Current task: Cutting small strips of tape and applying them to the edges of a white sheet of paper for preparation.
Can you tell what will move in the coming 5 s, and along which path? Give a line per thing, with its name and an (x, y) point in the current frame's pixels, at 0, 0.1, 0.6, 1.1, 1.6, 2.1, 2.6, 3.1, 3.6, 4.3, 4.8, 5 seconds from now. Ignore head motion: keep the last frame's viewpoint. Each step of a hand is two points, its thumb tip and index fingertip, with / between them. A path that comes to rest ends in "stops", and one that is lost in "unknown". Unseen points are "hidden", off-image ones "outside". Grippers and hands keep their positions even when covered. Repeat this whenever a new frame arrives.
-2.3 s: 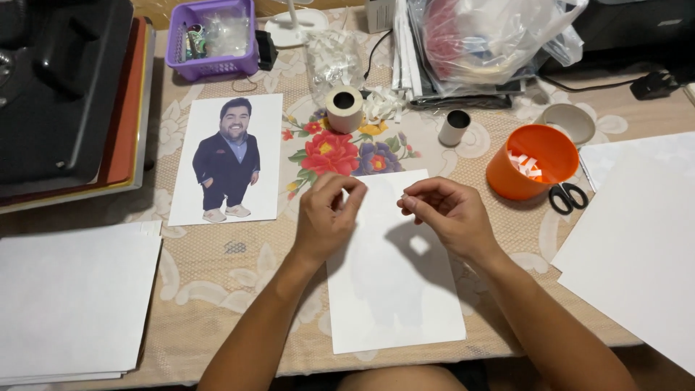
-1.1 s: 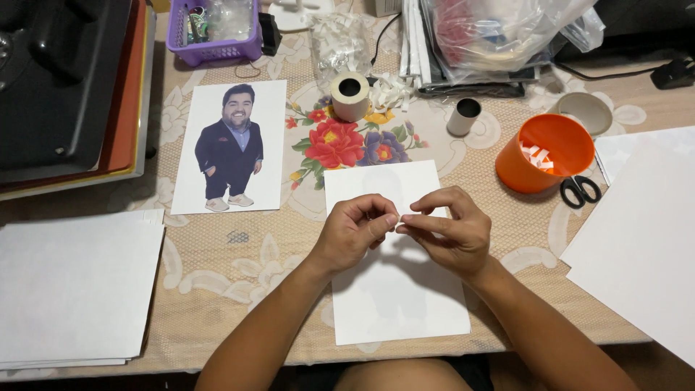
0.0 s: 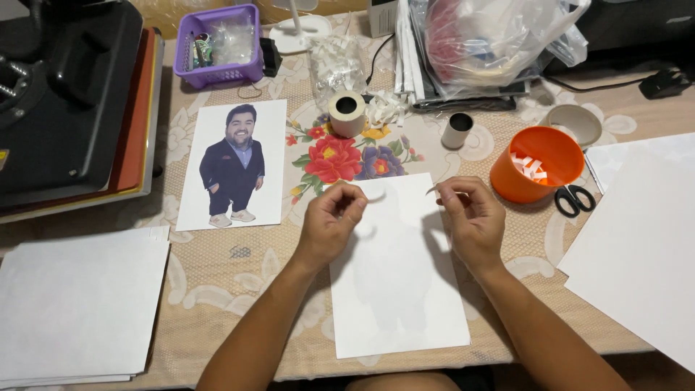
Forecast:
small white tape strip: (431, 190) (436, 183) (444, 177) (462, 165) (458, 170) (477, 172) (407, 163) (356, 157) (353, 162) (353, 164) (356, 162) (357, 173)
left hand: (365, 200)/(366, 203) (361, 164)/(361, 167) (376, 120)/(381, 121) (354, 230)/(343, 187) (356, 234)/(346, 182) (344, 185)/(338, 166) (351, 187)/(349, 173) (343, 189)/(341, 171) stops
right hand: (445, 191)/(439, 190) (448, 182)/(437, 184) (452, 177)/(433, 189) (467, 166)/(442, 179) (462, 170)/(433, 183) (483, 171)/(446, 178) (415, 161)/(422, 139) (361, 142)/(353, 142) (361, 160)/(344, 153) (360, 163)/(344, 156) (355, 153)/(342, 149) (357, 168)/(343, 155)

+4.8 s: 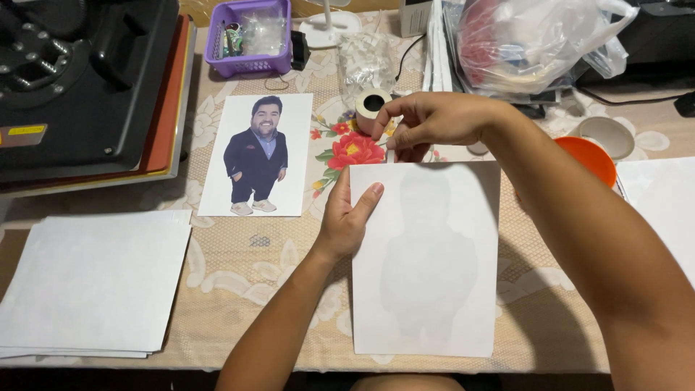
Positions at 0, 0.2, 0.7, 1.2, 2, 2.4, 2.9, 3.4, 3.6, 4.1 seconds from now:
white paper sheet with faint figure showing through: (425, 260) (424, 258) (421, 256) (421, 258) (414, 254) (409, 254) (413, 271) stops
left hand: (375, 177)/(379, 161) (375, 180)/(377, 164) (371, 178)/(373, 159) (376, 182)/(375, 166) (353, 172)/(353, 162) (350, 172)/(348, 160) (358, 195)/(361, 182) (356, 195)/(361, 182) (355, 193)/(359, 181) (355, 192)/(355, 182)
right hand: (391, 147)/(376, 142) (391, 162)/(376, 148) (390, 168)/(374, 148) (389, 175)/(377, 160) (462, 169)/(453, 159) (471, 192)/(471, 159) (463, 208)/(458, 177) (460, 202)/(459, 177) (462, 203)/(461, 180) (584, 180)/(565, 180)

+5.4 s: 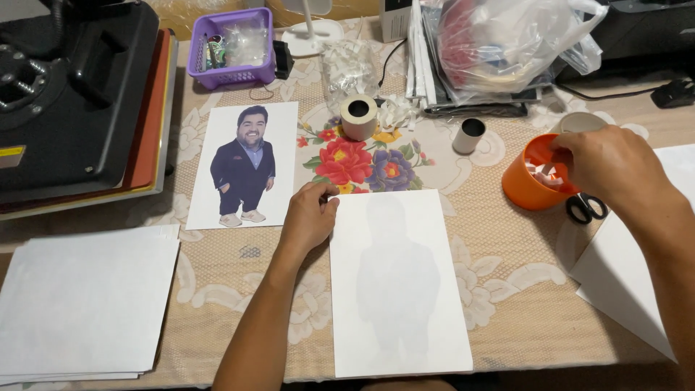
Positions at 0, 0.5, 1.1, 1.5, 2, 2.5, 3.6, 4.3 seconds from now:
small white tape strip: (547, 169) (520, 148) (404, 212) (404, 225) (401, 227) (397, 222) (464, 163) (467, 161)
left hand: (334, 200)/(338, 193) (342, 196)/(339, 185) (401, 220)/(405, 210) (396, 224)/(395, 212) (395, 228)/(383, 211) (395, 228)/(374, 211) (386, 112)/(396, 115) (392, 245)/(386, 193)
right hand: (579, 165)/(554, 145) (527, 150)/(544, 127) (402, 214)/(409, 205) (416, 216)/(406, 222) (412, 217)/(402, 228) (401, 229)/(398, 225) (473, 161)/(447, 177) (476, 160)/(445, 180)

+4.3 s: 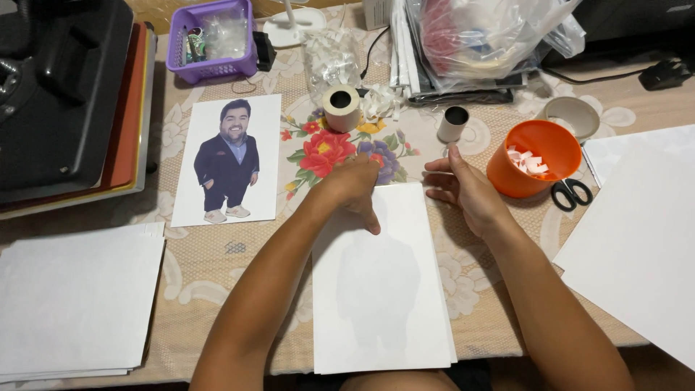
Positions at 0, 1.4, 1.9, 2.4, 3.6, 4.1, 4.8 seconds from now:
small white tape strip: (447, 150) (450, 181) (464, 174) (460, 175) (416, 156) (401, 164) (405, 164)
left hand: (374, 237)/(369, 185) (372, 221)/(378, 175) (348, 198)/(356, 189) (346, 194)/(354, 182) (396, 191)/(398, 182) stops
right hand: (455, 148)/(426, 169) (454, 169)/(421, 197) (471, 160)/(434, 190) (468, 164)/(439, 179) (423, 145)/(419, 141) (411, 163)/(404, 156) (411, 164)/(398, 151)

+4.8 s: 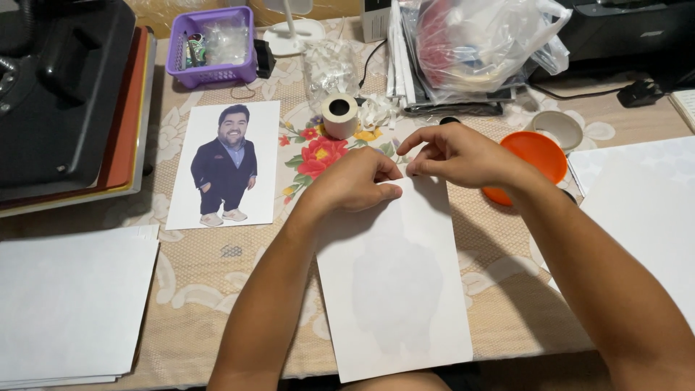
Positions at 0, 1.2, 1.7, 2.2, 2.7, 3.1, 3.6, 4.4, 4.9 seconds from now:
white paper sheet with faint figure showing through: (393, 277) (395, 273) (395, 273) (394, 273) (394, 273) (398, 266) (374, 236) (370, 220) (402, 271)
left hand: (398, 195)/(400, 184) (399, 192)/(398, 187) (399, 192)/(398, 187) (399, 191)/(398, 187) (356, 196)/(359, 187) (356, 191)/(357, 178) (325, 165)/(329, 156) (288, 284)/(284, 245) (335, 295)/(342, 261)
right hand: (412, 169)/(398, 156) (414, 178)/(393, 140) (414, 184)/(396, 154) (410, 186)/(397, 170) (417, 186)/(408, 178) (417, 166)/(408, 164) (438, 205)/(430, 185) (450, 202)/(456, 161) (415, 194)/(388, 173)

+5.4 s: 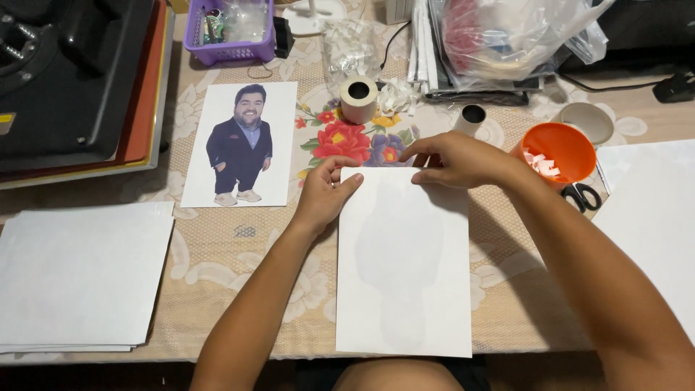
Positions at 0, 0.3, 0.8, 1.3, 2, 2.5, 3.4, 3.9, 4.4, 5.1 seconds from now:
small white tape strip: hidden hidden hidden hidden hidden (529, 134) (451, 184) (450, 183) (452, 179) (453, 171)
left hand: (360, 176)/(357, 163) (352, 173)/(356, 168) (348, 174)/(352, 171) (342, 178)/(343, 168) (339, 179)/(340, 166) (412, 178)/(414, 173) (440, 186)/(448, 183) (443, 186)/(449, 184) (441, 183)/(449, 181) (435, 173)/(434, 169)
right hand: (414, 179)/(401, 159) (493, 156)/(488, 139) (538, 162)/(549, 158) (561, 164)/(551, 164) (550, 150)/(552, 154) (534, 144)/(531, 123) (469, 178)/(458, 174) (458, 184)/(454, 175) (454, 182)/(458, 171) (470, 168)/(465, 163)

